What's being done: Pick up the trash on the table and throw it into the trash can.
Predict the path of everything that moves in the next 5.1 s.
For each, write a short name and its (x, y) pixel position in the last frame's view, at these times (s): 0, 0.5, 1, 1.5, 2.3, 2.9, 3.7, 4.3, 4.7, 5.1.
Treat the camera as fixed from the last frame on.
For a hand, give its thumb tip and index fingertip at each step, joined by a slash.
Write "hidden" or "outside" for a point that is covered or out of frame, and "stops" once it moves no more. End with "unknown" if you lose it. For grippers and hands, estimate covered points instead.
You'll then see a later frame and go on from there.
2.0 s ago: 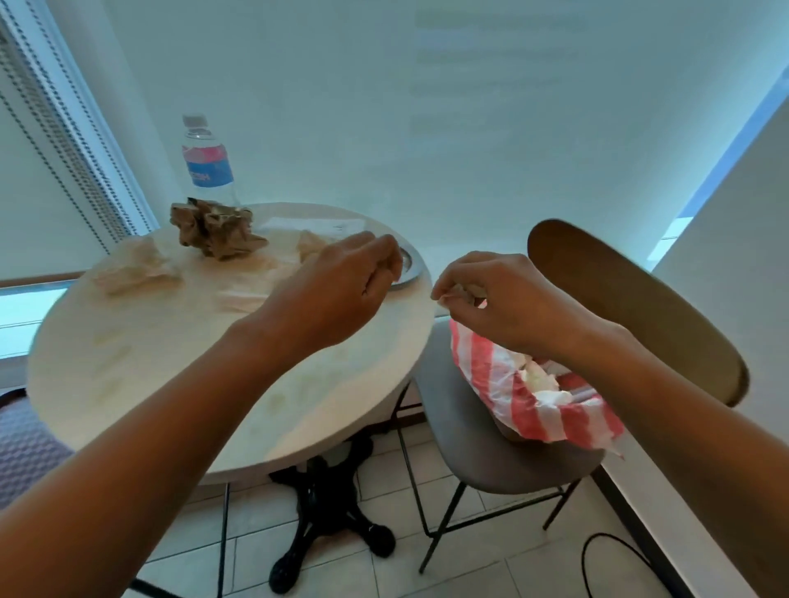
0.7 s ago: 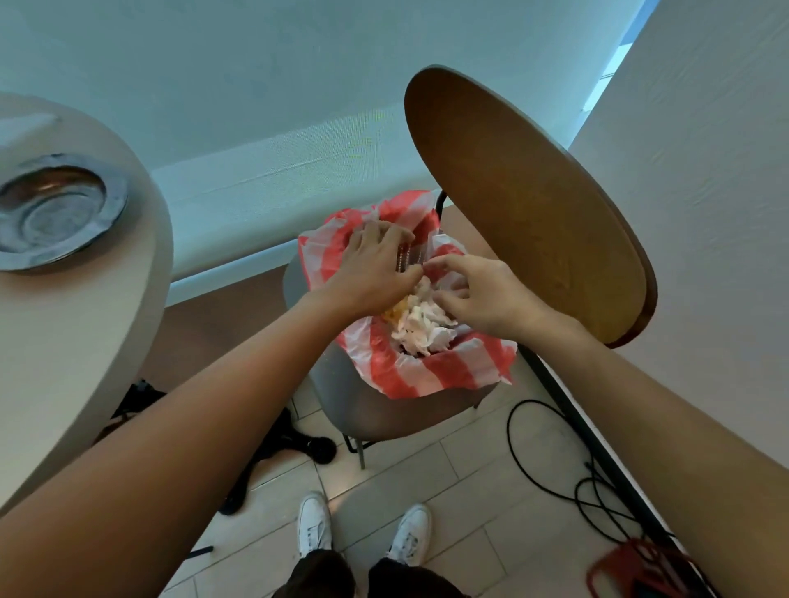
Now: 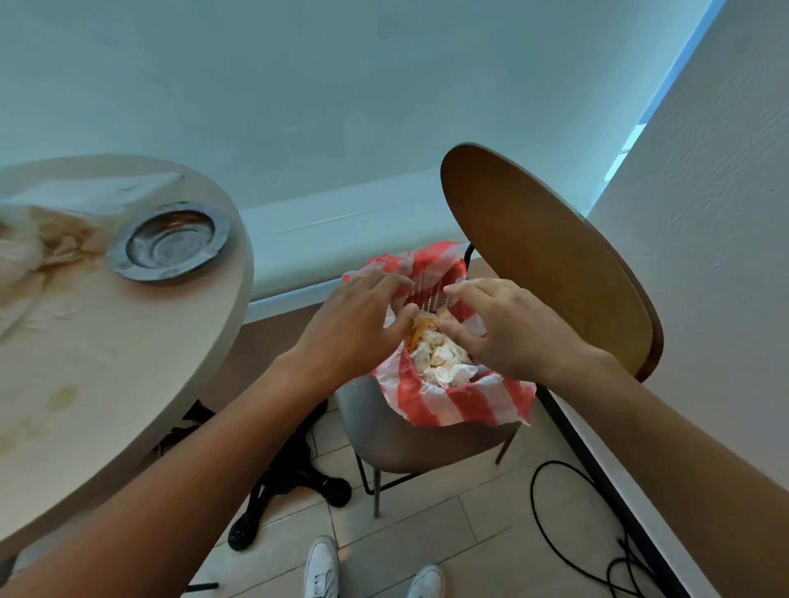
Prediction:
brown-stained crumpled napkin: (52, 238) (52, 238) (52, 238) (52, 238) (52, 238) (74, 227) outside outside (91, 262) (267, 276)
flat white plastic wrapper: (99, 191) (99, 191) (99, 191) (99, 191) (99, 191) (99, 191) (64, 168) (64, 159) (209, 195) (388, 242)
left hand: (417, 306)/(412, 285) (295, 303)/(286, 256) outside outside (5, 279)/outside (60, 232)/(57, 197) outside outside (30, 245)/(39, 236) (291, 278)/(280, 270)
right hand: (441, 323)/(445, 286) (307, 319)/(311, 250) outside/(15, 273) outside (48, 210)/(24, 179) (86, 183)/(49, 180) (63, 162)/(18, 155) (84, 187)/(19, 170) (199, 228)/(158, 207) (405, 286)/(395, 259)

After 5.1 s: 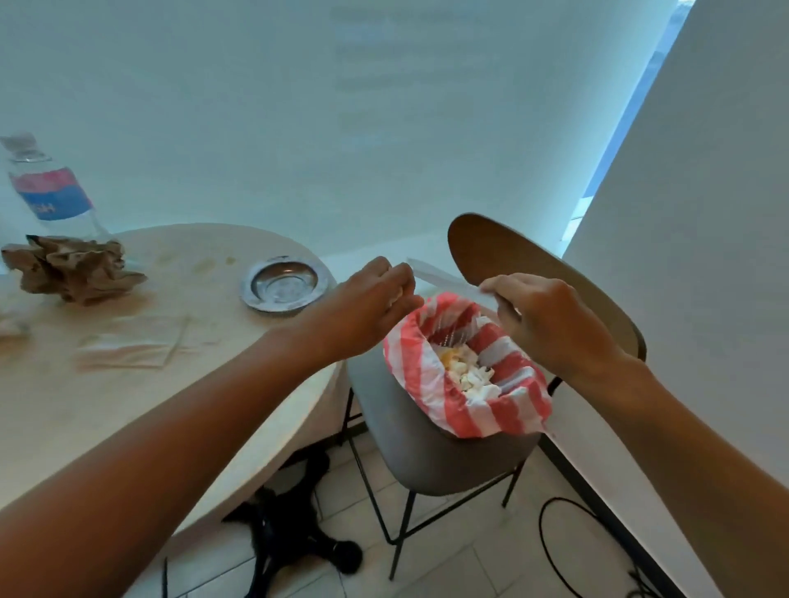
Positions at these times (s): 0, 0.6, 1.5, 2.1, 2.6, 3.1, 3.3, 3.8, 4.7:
brown-stained crumpled napkin: (394, 300) (484, 340) hidden hidden hidden hidden hidden hidden hidden
flat white plastic wrapper: (449, 281) (495, 314) (465, 357) (475, 359) stops
crumpled white tissue: (10, 323) (10, 323) (10, 323) (10, 323) (10, 323) (10, 323) (10, 323) (4, 314) outside
flat folded white napkin: (133, 342) (133, 342) (133, 342) (133, 342) (133, 342) (133, 342) (133, 342) (103, 339) (134, 284)
left hand: (421, 298)/(406, 294) (480, 334)/(482, 316) (455, 313)/(450, 304) (440, 285)/(431, 267) (283, 315)/(273, 285) (50, 347)/(45, 314) outside (6, 337)/outside outside
right hand: (491, 302)/(482, 285) (525, 327)/(520, 314) (484, 322)/(484, 314) (457, 297)/(450, 267) (323, 318)/(317, 276) (121, 340)/(128, 300) (95, 351)/(102, 313) (102, 336)/(86, 323) (106, 284)/(122, 304)

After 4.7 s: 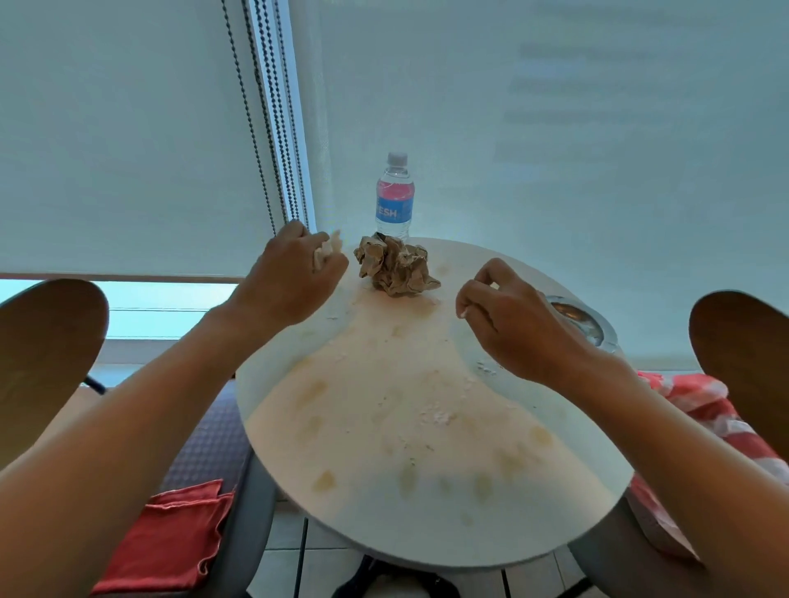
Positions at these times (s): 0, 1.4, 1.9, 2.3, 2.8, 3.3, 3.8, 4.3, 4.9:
crumpled white tissue: (328, 250) (747, 386) (728, 424) (713, 483) stops
flat folded white napkin: (478, 300) outside (783, 455) outside outside hidden hidden hidden hidden
left hand: (339, 252)/(324, 273) outside (760, 435)/(754, 425) (760, 421)/(736, 398) (786, 396)/(759, 362) (715, 380)/(691, 337) (511, 351)/(496, 308) (399, 317)/(390, 281) (380, 253)/(354, 240)
right hand: (469, 297)/(464, 315) outside outside/(772, 440) outside/(776, 429) outside/(776, 398) (736, 406)/(706, 345) (543, 376)/(533, 312) (448, 329)/(448, 273) (399, 283)/(402, 241)

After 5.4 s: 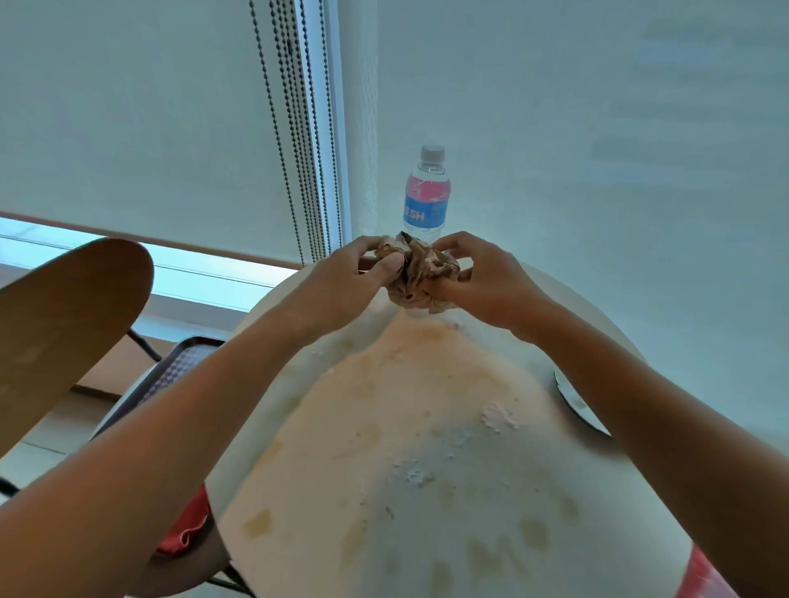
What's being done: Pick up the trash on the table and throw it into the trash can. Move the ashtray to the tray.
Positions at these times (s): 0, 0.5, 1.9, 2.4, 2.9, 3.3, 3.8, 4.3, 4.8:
crumpled brown paper: (417, 273) (492, 314) outside outside (771, 565) stops
left hand: (401, 253)/(393, 245) (467, 302)/(468, 280) outside outside outside (714, 514)/(664, 417) (514, 456)/(503, 367) (509, 476)/(506, 383) (582, 425)/(563, 380)
right hand: (428, 281)/(430, 251) (500, 350)/(516, 304) outside outside outside (687, 521)/(688, 432) (571, 500)/(590, 409) (576, 517)/(600, 429) (663, 466)/(677, 401)

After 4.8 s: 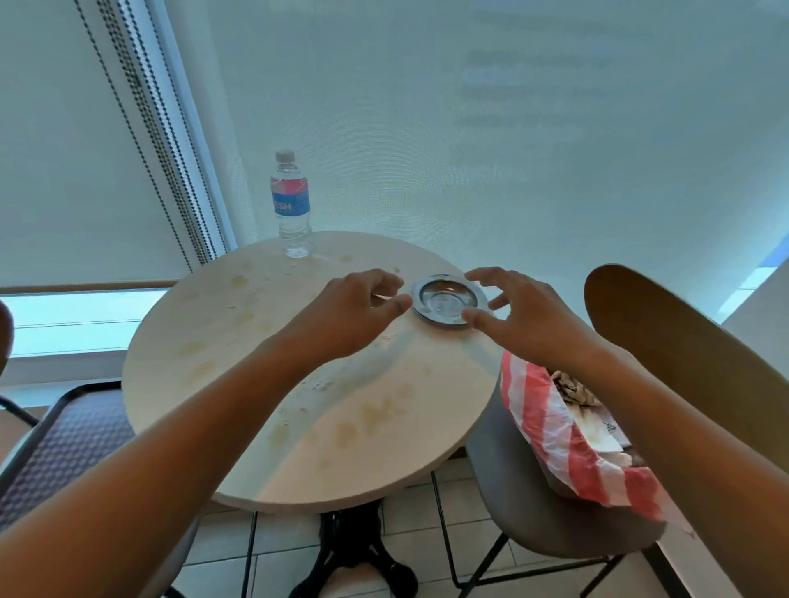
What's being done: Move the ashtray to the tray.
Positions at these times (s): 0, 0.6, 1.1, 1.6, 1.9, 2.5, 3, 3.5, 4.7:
round metal ashtray: (448, 300) (449, 301) (449, 301) (444, 286) (429, 292) (317, 328) (154, 377) outside (57, 476)
left hand: (410, 298)/(401, 282) (411, 290)/(407, 284) (410, 296)/(412, 305) (401, 285)/(403, 289) (384, 294)/(385, 292) (251, 346)/(255, 339) (48, 402)/(68, 391) outside outside/(2, 482)
right hand: (462, 311)/(464, 276) (496, 306)/(480, 288) (496, 310)/(482, 291) (494, 293)/(483, 274) (484, 297)/(472, 279) (380, 328)/(366, 307) (224, 378)/(217, 349) (62, 446)/(59, 407) (93, 472)/(95, 442)

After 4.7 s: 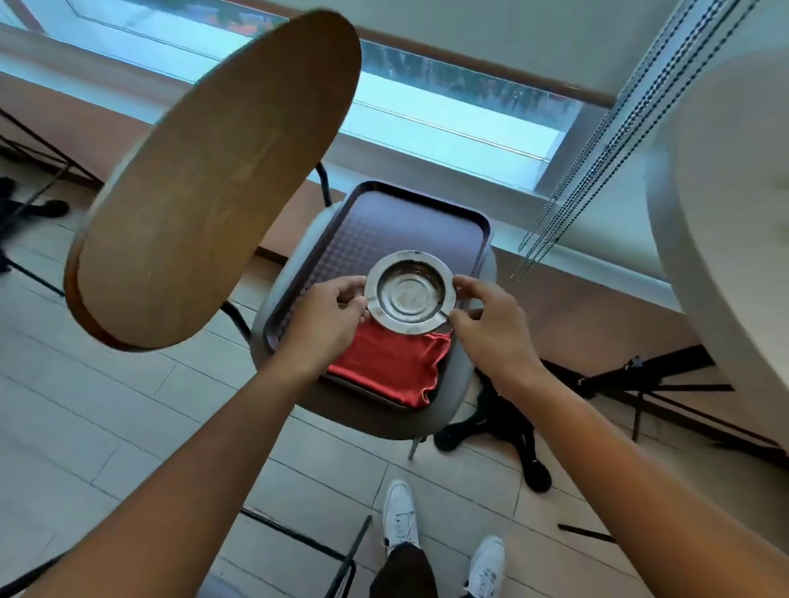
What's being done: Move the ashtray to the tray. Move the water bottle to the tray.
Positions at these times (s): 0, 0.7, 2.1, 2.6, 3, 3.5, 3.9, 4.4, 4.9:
round metal ashtray: (411, 292) (424, 269) (427, 269) (427, 269) (427, 269) (427, 269) hidden hidden hidden
left hand: (362, 293)/(371, 276) (387, 269)/(398, 258) (429, 239)/(421, 219) (564, 22)/outside outside outside outside outside outside
right hand: (455, 309)/(454, 274) (455, 285)/(456, 263) (458, 251)/(479, 227) (567, 85)/(607, 1) outside outside outside outside outside

